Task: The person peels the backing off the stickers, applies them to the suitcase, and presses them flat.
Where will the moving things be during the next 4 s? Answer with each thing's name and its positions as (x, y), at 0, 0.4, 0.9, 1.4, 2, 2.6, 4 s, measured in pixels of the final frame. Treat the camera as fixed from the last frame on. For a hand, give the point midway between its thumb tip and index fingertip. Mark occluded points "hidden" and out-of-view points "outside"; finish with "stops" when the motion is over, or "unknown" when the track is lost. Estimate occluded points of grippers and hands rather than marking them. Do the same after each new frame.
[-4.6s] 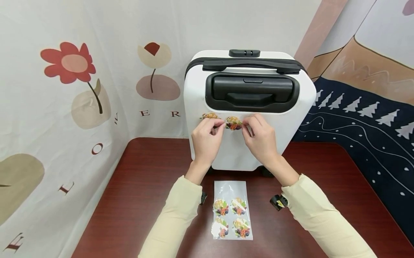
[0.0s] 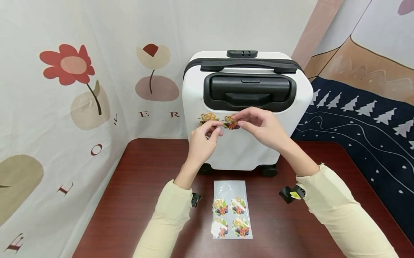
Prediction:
left hand: (216, 127) (216, 127) (219, 131) (218, 133) (212, 144) (208, 162) (206, 194)
right hand: (231, 121) (233, 124) (236, 131) (236, 132) (239, 144) (243, 169) (244, 201)

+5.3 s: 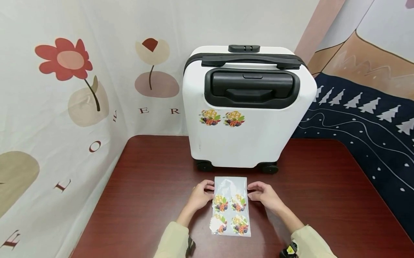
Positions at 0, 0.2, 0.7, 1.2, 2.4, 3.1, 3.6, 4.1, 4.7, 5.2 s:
colorful fruit sticker: (220, 203) (220, 202) (219, 201) (221, 196) (222, 193) (225, 194) stops
glossy sticker backing sheet: (231, 206) (230, 206) (230, 205) (232, 198) (233, 193) (234, 194) (235, 195) (235, 196) (235, 196) (232, 200)
right hand: (243, 192) (243, 193) (244, 193) (246, 185) (240, 181) (226, 189) (225, 192) (225, 193) (227, 195) (229, 195)

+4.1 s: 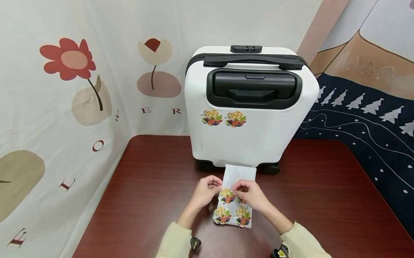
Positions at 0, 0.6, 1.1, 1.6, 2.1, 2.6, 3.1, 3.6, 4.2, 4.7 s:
colorful fruit sticker: (226, 196) (227, 197) (228, 196) (231, 195) (232, 193) (233, 192) (234, 190) (237, 182) (241, 169) (243, 158)
glossy sticker backing sheet: (236, 196) (236, 196) (234, 200) (231, 202) (235, 204) stops
left hand: (216, 187) (215, 188) (212, 190) (208, 189) (216, 190) (218, 193) (219, 190) (222, 183) (227, 169) (229, 159)
right hand: (227, 193) (228, 195) (230, 195) (232, 194) (233, 193) (234, 191) (235, 189) (238, 180) (243, 166) (246, 156)

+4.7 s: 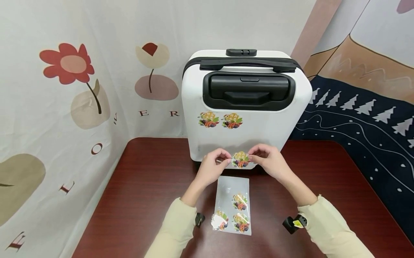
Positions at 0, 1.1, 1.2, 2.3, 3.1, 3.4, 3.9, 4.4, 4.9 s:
colorful fruit sticker: (240, 159) (250, 142) (251, 140) (257, 128) (258, 123) stops
left hand: (226, 160) (234, 142) (235, 139) (241, 127) (244, 122) (244, 121) (244, 120) (244, 120) (242, 125)
right hand: (243, 157) (253, 140) (254, 138) (261, 125) (263, 122) (263, 121) (262, 121) (262, 121) (265, 121)

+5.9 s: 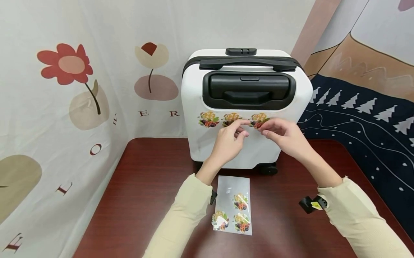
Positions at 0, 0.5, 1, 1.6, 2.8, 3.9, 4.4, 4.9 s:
left hand: (243, 128) (244, 130) (245, 132) (244, 135) (221, 162) (207, 192) (209, 195) (210, 195)
right hand: (256, 130) (258, 120) (261, 123) (262, 127) (260, 157) (247, 200) stops

